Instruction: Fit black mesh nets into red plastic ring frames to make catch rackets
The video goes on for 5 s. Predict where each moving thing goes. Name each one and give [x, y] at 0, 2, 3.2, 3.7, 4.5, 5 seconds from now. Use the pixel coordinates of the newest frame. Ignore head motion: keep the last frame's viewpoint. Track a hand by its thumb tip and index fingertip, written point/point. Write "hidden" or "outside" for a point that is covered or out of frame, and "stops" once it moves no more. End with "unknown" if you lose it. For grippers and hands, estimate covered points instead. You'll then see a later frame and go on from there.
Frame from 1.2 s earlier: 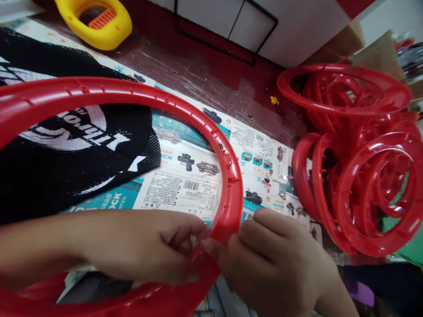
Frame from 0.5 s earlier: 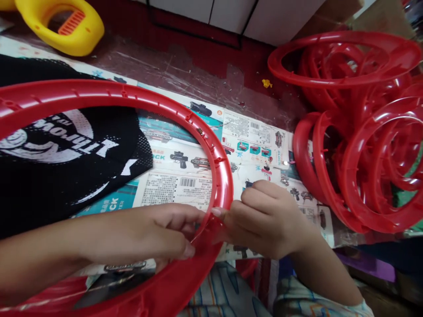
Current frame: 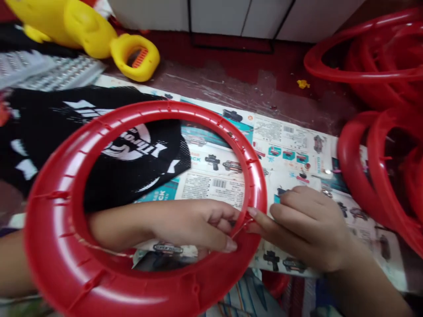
red plastic ring frame: [147, 210] [208, 189] [201, 185] [199, 183] [193, 185] [192, 184]
left hand: [240, 251]/[252, 245] [133, 299]/[147, 300] [166, 245]/[183, 248] [168, 246]/[185, 246] [163, 248]/[184, 246] [195, 250]/[206, 245]
right hand: [262, 213]/[268, 222] [283, 213]/[266, 204] [209, 257]/[209, 256] [216, 260]/[213, 260] [230, 263]/[224, 257] [231, 264]/[225, 261]

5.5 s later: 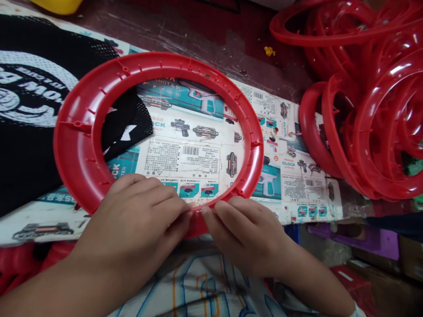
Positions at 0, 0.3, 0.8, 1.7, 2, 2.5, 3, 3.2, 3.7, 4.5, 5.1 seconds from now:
red plastic ring frame: [161, 145] [160, 144] [158, 144] [155, 141] [153, 140] [155, 139] [153, 136] [151, 135] [147, 135] [149, 136] [151, 140]
right hand: [215, 218]/[213, 226] [213, 217]/[213, 226] [208, 221]/[215, 225] [207, 218]/[210, 225] [209, 214]/[214, 227] [207, 210]/[206, 218] [205, 223]/[205, 223] [211, 217]/[211, 226] [227, 205]/[227, 220] [226, 205]/[230, 222] [239, 203]/[235, 211]

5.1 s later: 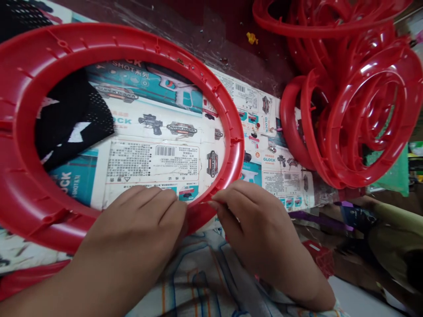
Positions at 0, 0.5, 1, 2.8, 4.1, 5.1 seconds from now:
red plastic ring frame: [111, 137] [109, 136] [110, 138] [103, 134] [107, 130] [104, 131]
left hand: [175, 217]/[170, 226] [171, 214]/[166, 224] [190, 204]/[186, 216] [190, 199]/[190, 196] [179, 201]/[168, 214] [190, 191]/[175, 210]
right hand: [220, 202]/[216, 211] [218, 191]/[221, 204] [223, 194]/[224, 206] [214, 190]/[217, 200] [211, 172]/[216, 185] [202, 181]/[211, 195]

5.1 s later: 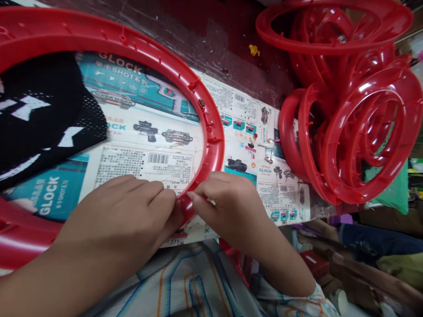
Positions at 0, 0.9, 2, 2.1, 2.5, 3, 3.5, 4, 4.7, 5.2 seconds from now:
red plastic ring frame: [94, 137] [75, 139] [66, 140] [62, 139] [60, 141] [51, 141] [43, 135] [55, 130] [67, 126] [63, 126]
left hand: [178, 202]/[162, 220] [160, 213]/[155, 217] [163, 201]/[164, 211] [160, 200]/[161, 214] [155, 204]/[153, 218] [149, 211]/[141, 222] [136, 210]/[145, 219] [137, 209]/[162, 203] [149, 222]/[167, 204] [151, 219]/[173, 195]
right hand: [193, 191]/[201, 205] [192, 193]/[194, 206] [194, 186]/[196, 195] [196, 185]/[196, 190] [196, 174]/[197, 182] [185, 179]/[186, 187] [179, 177]/[187, 188] [186, 178]/[205, 194] [195, 175]/[209, 191] [185, 184]/[185, 191]

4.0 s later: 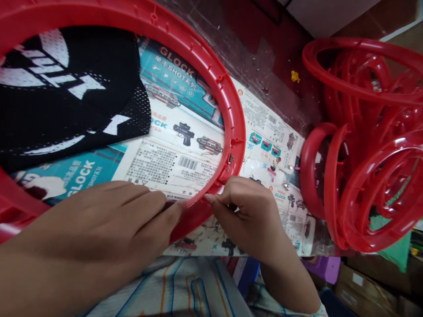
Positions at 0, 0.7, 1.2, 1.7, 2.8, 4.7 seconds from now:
red plastic ring frame: [106, 122] [115, 118] [114, 120] [93, 116] [89, 121] [166, 125]
left hand: [158, 216]/[180, 213] [163, 230]/[183, 214] [168, 230]/[193, 207] unknown
right hand: [211, 194]/[229, 217] [218, 192]/[233, 214] [212, 203]/[207, 207] [199, 213]/[204, 232] [195, 205]/[188, 213] unknown

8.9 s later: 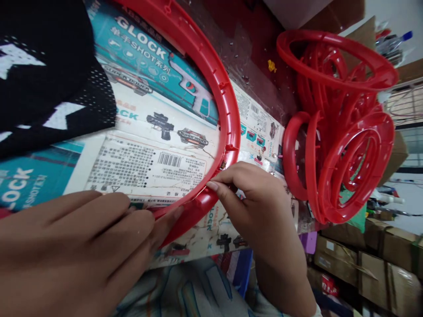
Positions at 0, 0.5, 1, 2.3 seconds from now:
red plastic ring frame: [96, 110] [87, 103] [76, 112] [65, 125]
right hand: [213, 180]/[210, 187] [218, 185]/[222, 199] [216, 185]/[223, 197] [219, 206]/[212, 220]

